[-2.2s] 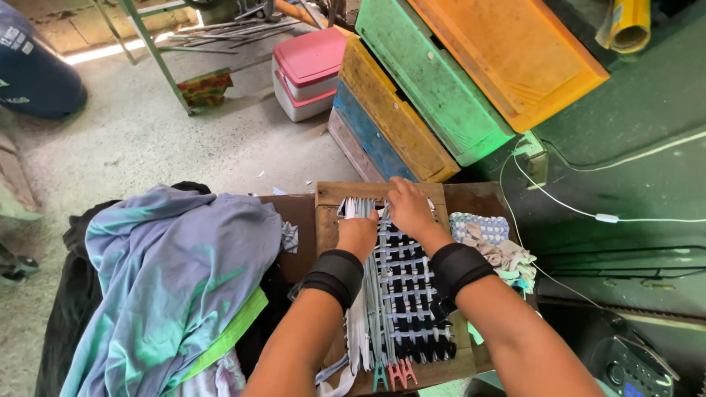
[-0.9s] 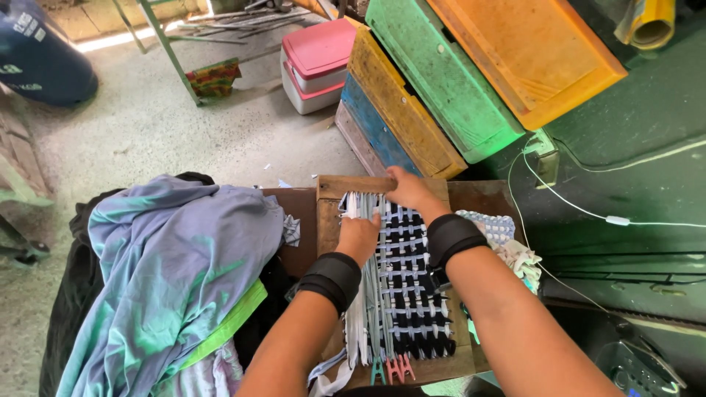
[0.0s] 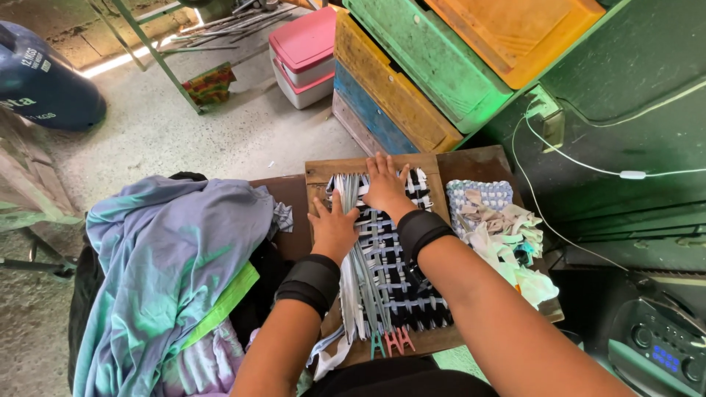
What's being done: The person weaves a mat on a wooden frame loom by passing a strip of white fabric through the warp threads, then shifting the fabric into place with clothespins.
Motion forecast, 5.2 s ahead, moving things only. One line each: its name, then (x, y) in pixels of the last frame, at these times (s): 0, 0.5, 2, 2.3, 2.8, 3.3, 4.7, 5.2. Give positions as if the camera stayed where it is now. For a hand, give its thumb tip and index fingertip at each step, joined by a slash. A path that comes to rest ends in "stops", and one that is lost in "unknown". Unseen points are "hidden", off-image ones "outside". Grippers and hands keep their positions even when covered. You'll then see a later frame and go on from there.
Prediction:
left hand: (356, 230)/(354, 213) (353, 228)/(356, 214) (352, 231)/(350, 220) (345, 227)/(350, 217) (346, 225)/(351, 214) (346, 225)/(349, 214) (361, 283)/(363, 240) (362, 286)/(360, 243)
right hand: (365, 199)/(369, 158) (368, 221)/(362, 211) (372, 240)/(364, 233) (368, 262)/(368, 252) (375, 273)/(366, 257) (382, 271)/(369, 257) (381, 308)/(372, 289) (382, 306)/(372, 293)

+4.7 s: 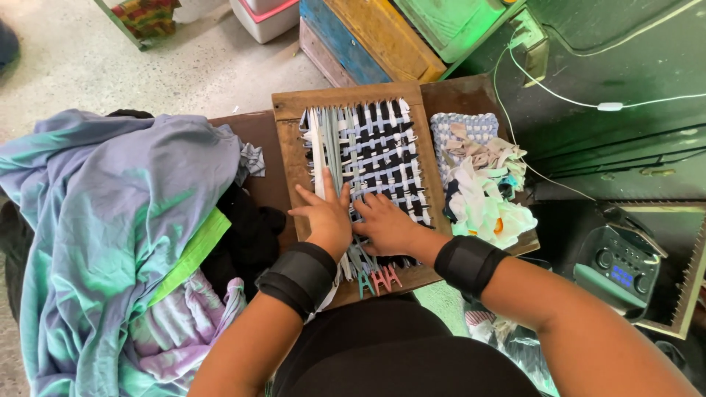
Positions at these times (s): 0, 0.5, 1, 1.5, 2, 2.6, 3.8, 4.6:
pink clothespin: (392, 277) (392, 277) (392, 277) (392, 277) (392, 277) (392, 277) (388, 283) (358, 281)
left hand: (345, 225)/(345, 180) (346, 227)/(342, 184) (343, 223)/(344, 182) (346, 234)/(348, 208) (350, 243)/(351, 231) (357, 271)/(362, 236) (345, 249)/(357, 229) (345, 243)/(349, 239)
right hand: (366, 247)/(356, 230) (367, 246)/(357, 235) (373, 242)/(361, 232) (360, 184)/(354, 179) (370, 209)/(363, 209) (400, 246)/(405, 243) (391, 292)/(402, 296) (362, 264)/(386, 263)

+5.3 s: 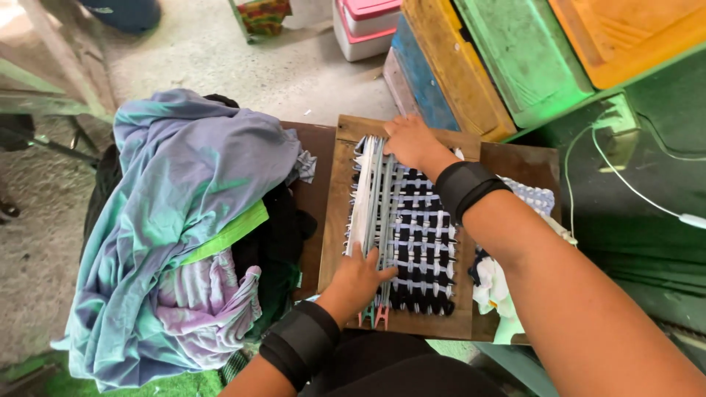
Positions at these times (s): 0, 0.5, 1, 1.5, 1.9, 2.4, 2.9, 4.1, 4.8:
pale grey-white fabric strip: (387, 204) (377, 201) (360, 251) (384, 306) (379, 303) (378, 303) (378, 299) (382, 250) (378, 246)
left hand: (373, 276)/(395, 268) (370, 291)/(385, 264) (378, 287)/(368, 285) (363, 301)/(364, 300) (361, 303)/(363, 302) (355, 307)/(370, 297) (360, 313)/(371, 296) (363, 309)/(365, 296) (373, 263)/(365, 263)
right hand: (395, 149)/(387, 155) (389, 142)/(386, 138) (379, 239)/(374, 233) (385, 291)/(380, 287) (385, 288)/(385, 282) (383, 282)/(384, 281) (382, 282)/(379, 280) (395, 226)/(403, 223) (401, 258)/(394, 252)

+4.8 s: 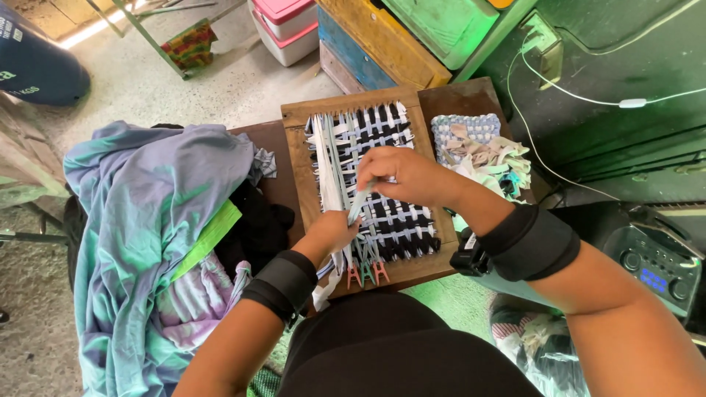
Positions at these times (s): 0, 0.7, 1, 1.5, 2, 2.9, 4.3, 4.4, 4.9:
pale grey-white fabric strip: (359, 204) (355, 196) (364, 198) (382, 212) (362, 208) (371, 252) (366, 213) (361, 200) (344, 172)
left hand: (360, 222)/(353, 226) (379, 211)/(369, 217) (369, 233)/(355, 232) (348, 223)/(345, 220) (370, 224)/(348, 235) (356, 252)/(358, 246) (360, 260)/(358, 237) (357, 259)/(358, 236) (358, 255)/(356, 238)
right hand: (373, 191)/(365, 188) (355, 185)/(350, 179) (357, 174)/(350, 168) (410, 204)/(406, 198) (364, 193)/(356, 186) (369, 231)/(365, 224) (364, 180)/(365, 182) (361, 166)/(364, 164) (338, 134)/(341, 133)

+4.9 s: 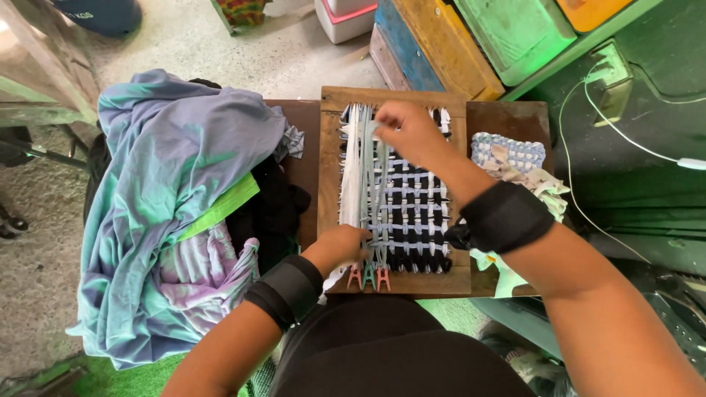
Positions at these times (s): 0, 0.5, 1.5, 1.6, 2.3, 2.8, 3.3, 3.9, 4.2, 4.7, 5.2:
pale grey-white fabric strip: (372, 171) (373, 215) (378, 235) (379, 233) (382, 175) (394, 152) (365, 212) (372, 211) (370, 212) (371, 208) (375, 175)
left hand: (366, 255)/(368, 237) (361, 232)/(351, 228) (362, 240)/(371, 224) (361, 242)/(369, 223) (358, 252)/(370, 211) (354, 246)/(369, 211) (374, 214)/(365, 214) (356, 227)/(355, 228) (355, 228)/(355, 227) (361, 228)/(354, 229) (363, 225)/(367, 197)
right hand: (375, 131)/(378, 130) (386, 213)/(374, 210) (375, 208)/(375, 201) (373, 208)/(376, 205) (396, 146)/(394, 146) (419, 101)/(418, 98) (369, 216)/(364, 212) (377, 201)/(372, 195) (374, 195)/(374, 193) (376, 195)/(375, 189) (377, 159)/(381, 157)

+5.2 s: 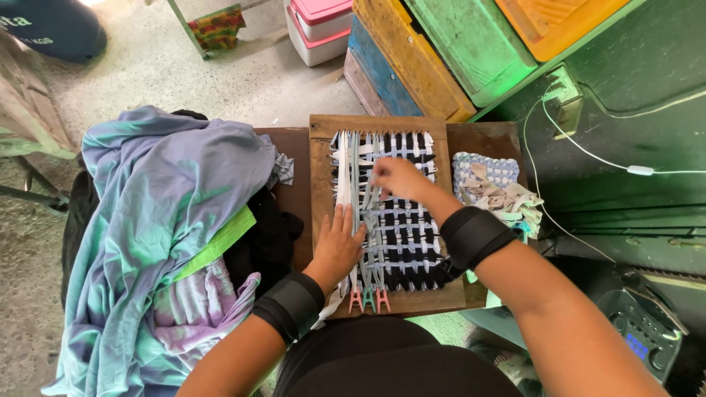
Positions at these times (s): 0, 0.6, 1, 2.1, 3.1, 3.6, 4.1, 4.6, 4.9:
left hand: (362, 250)/(363, 223) (372, 233)/(363, 208) (363, 225)/(356, 212) (360, 225)/(356, 222) stops
right hand: (371, 185)/(374, 183) (380, 188)/(379, 180) (370, 211)/(365, 201) (369, 204)/(372, 202) (373, 206)/(362, 199) (369, 202)/(368, 196) (368, 200)/(368, 197) (367, 201)/(358, 196) (370, 201)/(362, 197)

